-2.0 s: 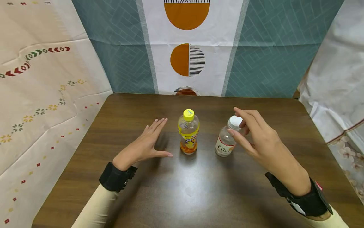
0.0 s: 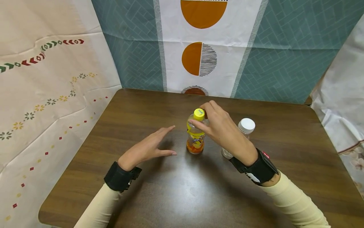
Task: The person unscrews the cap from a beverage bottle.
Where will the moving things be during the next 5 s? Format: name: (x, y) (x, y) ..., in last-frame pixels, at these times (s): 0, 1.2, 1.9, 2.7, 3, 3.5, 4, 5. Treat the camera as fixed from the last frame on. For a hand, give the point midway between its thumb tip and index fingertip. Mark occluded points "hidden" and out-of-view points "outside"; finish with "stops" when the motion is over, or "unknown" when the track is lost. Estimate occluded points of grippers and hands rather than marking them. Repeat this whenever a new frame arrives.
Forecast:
clear plastic bottle with yellow and orange label: (196, 134) (196, 139) (194, 143) (192, 145) (192, 145) (191, 144) (192, 145) (195, 151)
yellow bottle cap: (199, 114) (205, 118) (208, 124) (209, 126) (211, 124) (215, 126) (216, 126) (216, 131)
left hand: (173, 140) (179, 143) (190, 146) (191, 150) (190, 151) (188, 151) (190, 152) (193, 159)
right hand: (194, 118) (199, 122) (201, 128) (202, 131) (208, 125) (211, 128) (211, 129) (211, 134)

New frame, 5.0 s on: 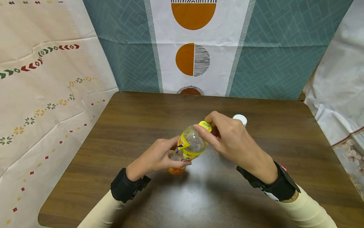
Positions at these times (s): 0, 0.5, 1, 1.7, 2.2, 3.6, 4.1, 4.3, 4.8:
clear plastic bottle with yellow and orange label: (188, 148) (187, 154) (189, 160) (190, 165) (191, 168) (189, 158) (189, 153) (188, 152) (188, 149)
yellow bottle cap: (205, 127) (203, 133) (205, 137) (208, 141) (210, 144) (208, 136) (209, 131) stops
left hand: (186, 156) (187, 162) (188, 168) (190, 172) (191, 176) (188, 165) (188, 161) (187, 159) (186, 158)
right hand: (200, 130) (200, 138) (203, 142) (205, 146) (207, 150) (206, 137) (207, 130) (209, 129) (206, 133)

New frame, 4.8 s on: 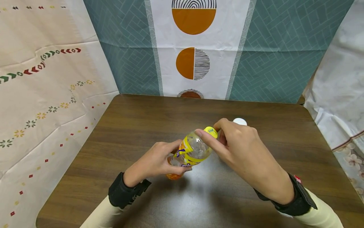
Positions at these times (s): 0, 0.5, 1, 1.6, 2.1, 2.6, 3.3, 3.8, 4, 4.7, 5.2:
clear plastic bottle with yellow and orange label: (188, 153) (188, 152) (189, 151) (191, 154) (193, 158) (194, 162) (197, 167) (198, 170) (198, 168) (192, 155) (190, 149)
yellow bottle cap: (210, 133) (210, 132) (210, 130) (213, 132) (214, 135) (215, 139) (219, 144) (219, 147) (219, 144) (210, 134) (212, 128)
left hand: (186, 162) (185, 161) (187, 161) (189, 163) (191, 166) (192, 170) (195, 176) (195, 179) (195, 176) (190, 164) (188, 159)
right hand: (206, 136) (206, 135) (206, 134) (208, 135) (211, 140) (212, 144) (216, 149) (215, 152) (215, 148) (212, 129) (209, 131)

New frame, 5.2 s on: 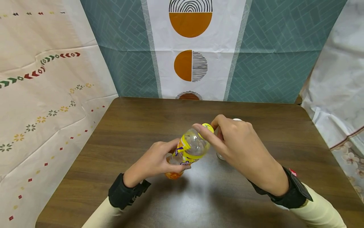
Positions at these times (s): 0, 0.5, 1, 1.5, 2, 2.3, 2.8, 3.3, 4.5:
clear plastic bottle with yellow and orange label: (187, 150) (186, 148) (187, 148) (190, 152) (190, 157) (191, 160) (192, 165) (192, 167) (192, 154)
yellow bottle cap: (207, 129) (207, 128) (206, 128) (208, 130) (208, 134) (209, 138) (210, 142) (211, 143) (210, 130)
left hand: (185, 160) (184, 157) (186, 157) (189, 162) (189, 167) (189, 171) (191, 174) (190, 176) (190, 163)
right hand: (205, 132) (203, 130) (202, 130) (204, 134) (204, 139) (206, 141) (207, 146) (208, 148) (203, 130)

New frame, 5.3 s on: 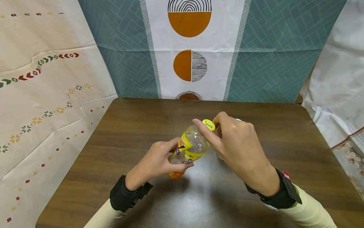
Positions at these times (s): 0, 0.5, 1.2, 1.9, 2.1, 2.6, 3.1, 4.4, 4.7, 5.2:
clear plastic bottle with yellow and orange label: (189, 149) (189, 150) (191, 155) (191, 163) (191, 164) (191, 166) (191, 161) (189, 149) (190, 149) (192, 157)
yellow bottle cap: (208, 125) (209, 127) (211, 132) (209, 139) (209, 140) (209, 142) (208, 136) (212, 128) (212, 128) (213, 134)
left hand: (188, 157) (188, 158) (190, 164) (189, 173) (189, 174) (190, 177) (189, 170) (187, 157) (188, 159) (191, 166)
right hand: (205, 129) (206, 130) (207, 135) (206, 144) (206, 144) (207, 147) (206, 137) (206, 129) (207, 129) (207, 137)

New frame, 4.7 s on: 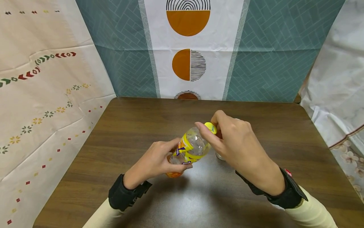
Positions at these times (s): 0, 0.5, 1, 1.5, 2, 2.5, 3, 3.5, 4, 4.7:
clear plastic bottle with yellow and orange label: (189, 149) (191, 158) (193, 164) (192, 166) (192, 160) (191, 155) (190, 155) (191, 157) (191, 160) (191, 162)
yellow bottle cap: (210, 129) (212, 135) (214, 142) (214, 146) (210, 139) (210, 138) (212, 135) (211, 137) (211, 141) (227, 129)
left hand: (187, 159) (189, 166) (190, 174) (189, 175) (189, 169) (188, 164) (186, 164) (187, 166) (189, 169) (189, 170)
right hand: (206, 130) (206, 138) (209, 146) (209, 147) (217, 130) (211, 137) (206, 137) (204, 138) (205, 143) (220, 133)

